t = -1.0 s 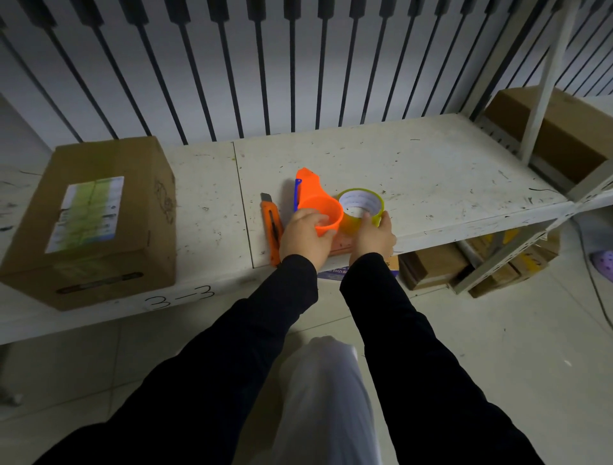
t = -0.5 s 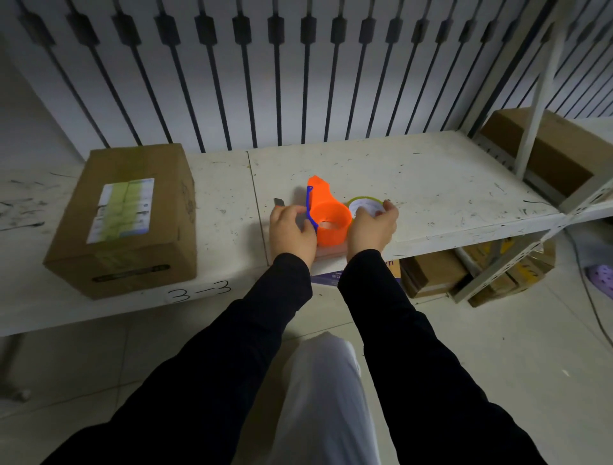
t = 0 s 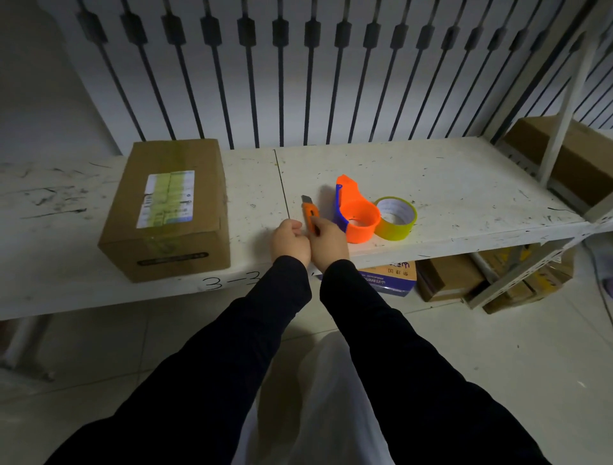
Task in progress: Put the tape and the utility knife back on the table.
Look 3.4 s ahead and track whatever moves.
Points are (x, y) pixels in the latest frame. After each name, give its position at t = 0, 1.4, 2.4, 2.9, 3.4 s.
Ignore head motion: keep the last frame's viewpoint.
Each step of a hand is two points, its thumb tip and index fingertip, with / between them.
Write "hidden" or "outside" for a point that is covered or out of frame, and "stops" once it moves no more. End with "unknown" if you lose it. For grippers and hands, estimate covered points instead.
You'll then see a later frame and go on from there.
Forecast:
orange utility knife: (311, 220) (304, 211) (295, 210) (300, 229) (304, 225)
left hand: (291, 240)/(298, 225) (302, 226)/(311, 218) (296, 223)/(304, 217) (312, 244)/(315, 241) (309, 244)/(313, 244)
right hand: (313, 233)/(308, 220) (307, 209)/(302, 216) (305, 219)/(296, 215) (335, 230)/(349, 205) (330, 229)/(332, 218)

